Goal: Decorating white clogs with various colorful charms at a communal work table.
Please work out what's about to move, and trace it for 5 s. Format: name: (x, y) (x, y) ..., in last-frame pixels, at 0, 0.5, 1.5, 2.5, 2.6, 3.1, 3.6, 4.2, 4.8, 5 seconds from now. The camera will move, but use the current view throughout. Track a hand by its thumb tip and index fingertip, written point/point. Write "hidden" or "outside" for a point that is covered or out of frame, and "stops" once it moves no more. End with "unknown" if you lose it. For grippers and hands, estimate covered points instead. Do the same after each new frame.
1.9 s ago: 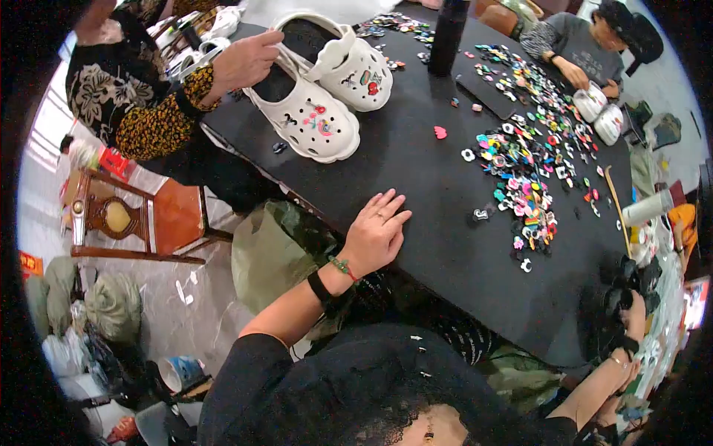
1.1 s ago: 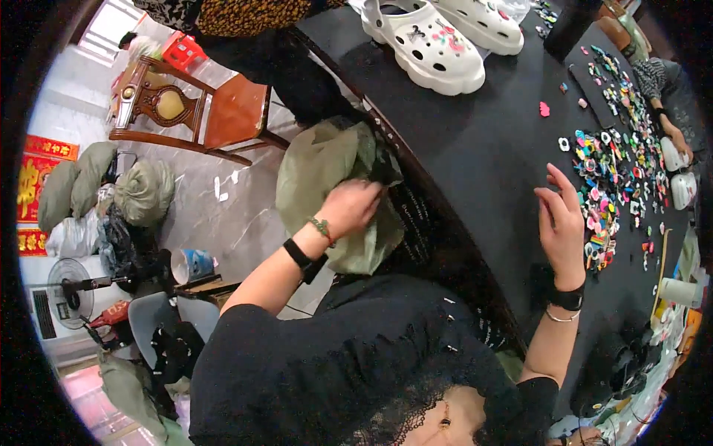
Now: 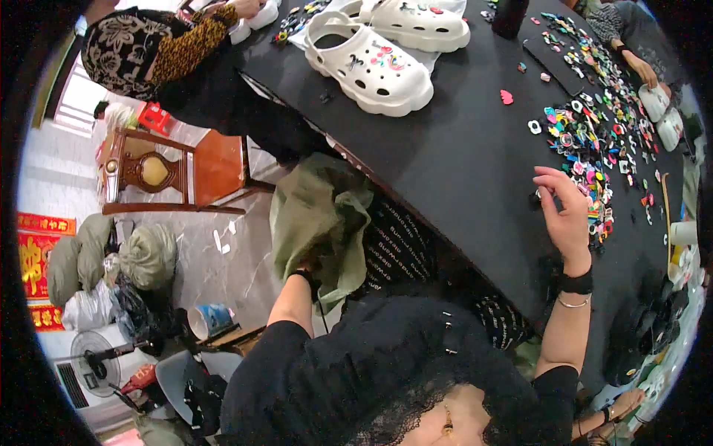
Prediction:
white clog with red and purple charms: hidden hidden (320, 214) (460, 100) (468, 107) (454, 114) (454, 114) (450, 154) (451, 185) (453, 180)
white clog with pastel charms: hidden hidden (317, 260) (499, 179) (506, 183) (499, 186) (499, 186) (527, 197) (526, 178) (523, 174)
clear plastic slipper bag: hidden hidden (311, 240) (478, 176) (485, 181) (463, 178) (452, 184) (465, 209) (494, 224) (492, 215)
green woven sack: (321, 229) (317, 221) (336, 317) stops
left hand: (320, 252)/(319, 242) (323, 245)/(323, 235) (291, 228)/(284, 238) (478, 144)/(483, 111) (485, 183)/(481, 128) (350, 218)/(344, 144) (366, 204)/(366, 115) (379, 216)/(403, 191) (399, 104)/(394, 84) (427, 95)/(419, 81)
right hand: (545, 189)/(540, 179) (541, 188)/(539, 178) (537, 188)/(533, 179) (537, 190)/(543, 167) (536, 190)/(543, 166) (525, 206)/(546, 168) (566, 192)/(577, 180) (469, 290)/(462, 248) (501, 232)/(506, 215) (495, 224)/(518, 205)

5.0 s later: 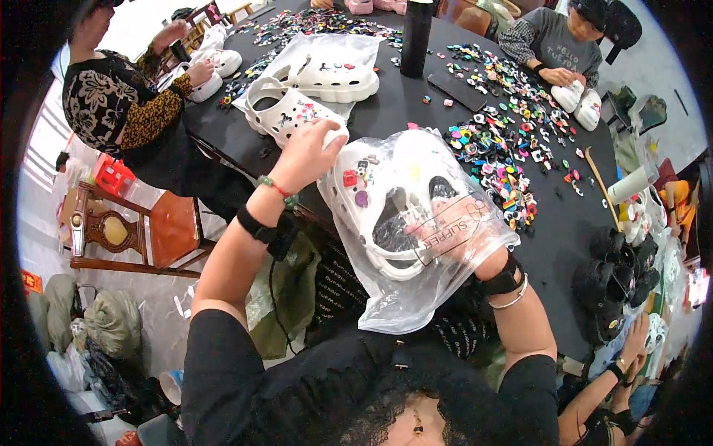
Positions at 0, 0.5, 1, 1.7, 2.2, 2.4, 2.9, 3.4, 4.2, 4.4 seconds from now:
white clog with red and purple charms: (373, 203) (372, 219) (384, 233) (380, 257) (426, 192) (402, 200) (410, 240) (442, 279) (422, 157) (406, 147)
white clog with pastel charms: (432, 185) (430, 186) (437, 192) (444, 202) (501, 163) (479, 169) (462, 205) (458, 224) (458, 192) (453, 185)
clear plastic slipper bag: (412, 225) (414, 228) (417, 225) (395, 201) (448, 159) (429, 173) (406, 168) (402, 196) (216, 131) (231, 140)
pink charm: hidden hidden (409, 175) (433, 212) (511, 160) (483, 168) (437, 241) (429, 264) hidden hidden
green and pink lettering charm: hidden (361, 191) (380, 208) (398, 255) (459, 186) (431, 195) hidden hidden (438, 128) (434, 128)
brown charm: hidden (362, 172) (377, 180) (390, 218) (464, 142) (436, 155) hidden hidden hidden hidden
left hand: (342, 138)/(336, 128) (388, 133)/(369, 145) (382, 141)/(374, 165) (311, 93)/(310, 101) (291, 98)/(341, 120) (333, 119)/(375, 129) (257, 99)/(282, 76) (323, 124)/(327, 125) (131, 138)/(94, 134) (136, 141)/(85, 152)
right hand: (416, 231)/(435, 212) (395, 210)/(428, 199) (424, 225)/(443, 224) (457, 263)/(445, 227) (489, 224)/(489, 198) (475, 230)/(471, 203) (451, 266)/(434, 232) (461, 278)/(435, 247) (451, 173)/(446, 187) (431, 190)/(424, 183)

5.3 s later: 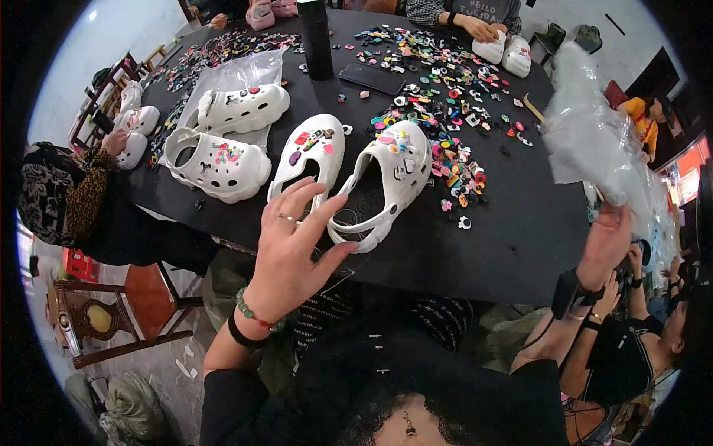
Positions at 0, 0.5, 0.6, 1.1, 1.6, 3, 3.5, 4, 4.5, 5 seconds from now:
white clog with red and purple charms: (306, 165) (304, 172) (305, 172) (307, 174) (301, 182) stops
white clog with pastel charms: (384, 184) (382, 184) (384, 184) (380, 189) (361, 249) (365, 235) (357, 238) (354, 243) stops
clear plastic slipper bag: (590, 139) (599, 181) (599, 192) (589, 199) stops
pink charm: (387, 139) hidden hidden hidden (393, 222) (373, 203) (370, 202) (372, 205) (378, 218) hidden
white heart charm with black outline: (409, 165) (405, 166) (406, 166) (404, 174) (390, 261) (383, 239) (381, 241) (381, 243) (385, 253) (388, 256)
green and pink lettering charm: (309, 145) (308, 146) (310, 146) (314, 147) (307, 159) stops
brown charm: (328, 135) (326, 136) (327, 135) (333, 137) (330, 154) stops
left hand: (348, 252)/(337, 196) (340, 256)/(355, 209) (340, 258)/(355, 214) (325, 255)/(339, 229) (281, 271)/(295, 253) (361, 217)/(369, 218) (354, 213)/(361, 209) (350, 213)/(365, 213) (357, 233)/(370, 225) (364, 240)/(375, 237)
right hand: (623, 205)/(622, 190) (601, 205)/(607, 203) (593, 199)/(596, 196) (523, 147)/(522, 133) (409, 180)/(401, 157) (411, 219)/(398, 155) (398, 219)/(405, 204) (384, 220)/(379, 199) (383, 226)/(379, 207) (386, 202)/(387, 204)

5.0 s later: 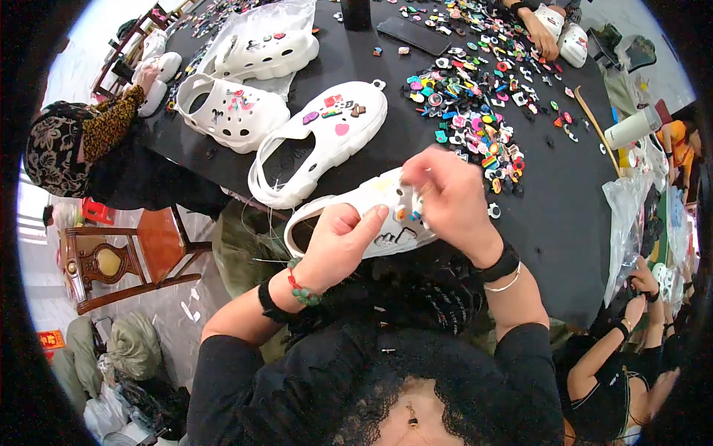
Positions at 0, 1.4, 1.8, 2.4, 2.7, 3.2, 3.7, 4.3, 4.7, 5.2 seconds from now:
white clog with pastel charms: (369, 219) (377, 175) (378, 178) (378, 178) (379, 178) (374, 172) (396, 185) (388, 186) (390, 191) (390, 200)
white heart charm with black outline: (405, 235) (404, 168) (410, 177) (410, 177) (408, 179) hidden hidden hidden hidden hidden
left hand: (381, 213)/(395, 210) (372, 158)/(382, 148) (382, 160)/(389, 153) (380, 161)/(387, 151) (380, 161)/(386, 150) (375, 154)/(380, 143) (399, 199)/(393, 183) (274, 136)/(293, 127) (272, 140)/(292, 145) (278, 133)/(296, 130)
right hand: (413, 174)/(415, 177) (406, 180)/(409, 156) (413, 182)/(417, 166) (409, 189)/(407, 155) (410, 184)/(414, 174) (436, 158)/(450, 156) (484, 138)/(490, 136) (469, 132)/(475, 121) (440, 163)/(447, 141) (440, 182)/(451, 163)

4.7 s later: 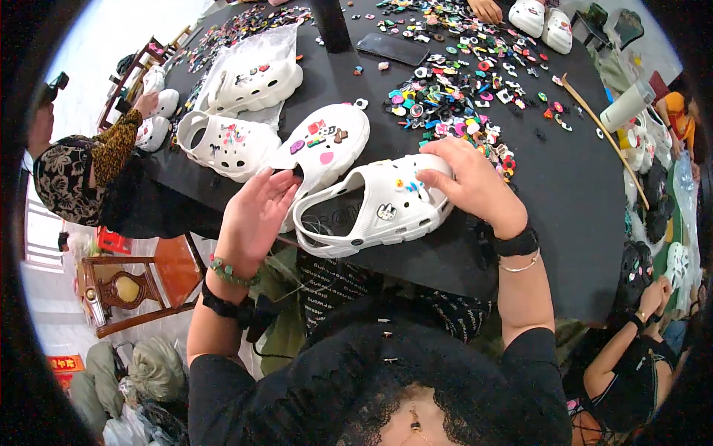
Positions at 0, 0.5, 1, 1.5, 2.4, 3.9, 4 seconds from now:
green and pink lettering charm: (315, 140) (317, 140) (335, 133) (346, 142) (350, 145) (385, 87) (386, 89)
brown charm: (341, 135) (342, 137) (360, 132) (373, 141) (379, 149) (386, 150) (386, 150)
left hand: (264, 169)/(284, 172) (269, 162)/(287, 157) (316, 138)/(320, 139) (332, 146)/(339, 142) (339, 151)/(343, 145) (342, 158)/(347, 145) (341, 157)/(347, 145)
right hand: (421, 174)/(429, 151) (423, 193)/(435, 172) (424, 191)/(436, 173) (384, 134)/(388, 119) (360, 144)/(352, 139) (373, 85)/(384, 99) (380, 88)/(390, 100)

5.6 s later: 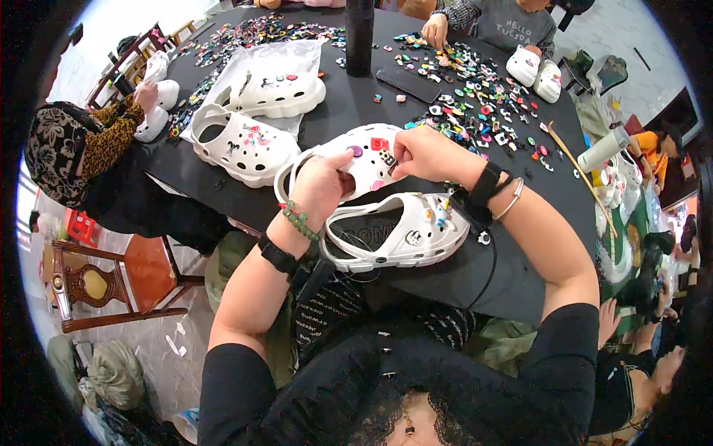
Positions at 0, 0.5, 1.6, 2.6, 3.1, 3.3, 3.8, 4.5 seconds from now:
small gray charm: hidden hidden hidden (457, 155) (410, 154) (415, 153) (394, 163) hidden
left hand: (348, 155)/(356, 152) (352, 150)/(359, 153) (351, 150)/(358, 151) (346, 150)/(354, 148) (337, 180)/(337, 185) (354, 175)/(363, 177) (350, 181)/(356, 182) (355, 181)/(364, 188)
right hand: (398, 176)/(403, 159) (396, 174)/(400, 159) (399, 175)/(405, 164) (452, 159)/(455, 153) (416, 161)/(403, 157) (412, 164)/(405, 158) (399, 174)/(405, 170) (401, 168)/(406, 162)

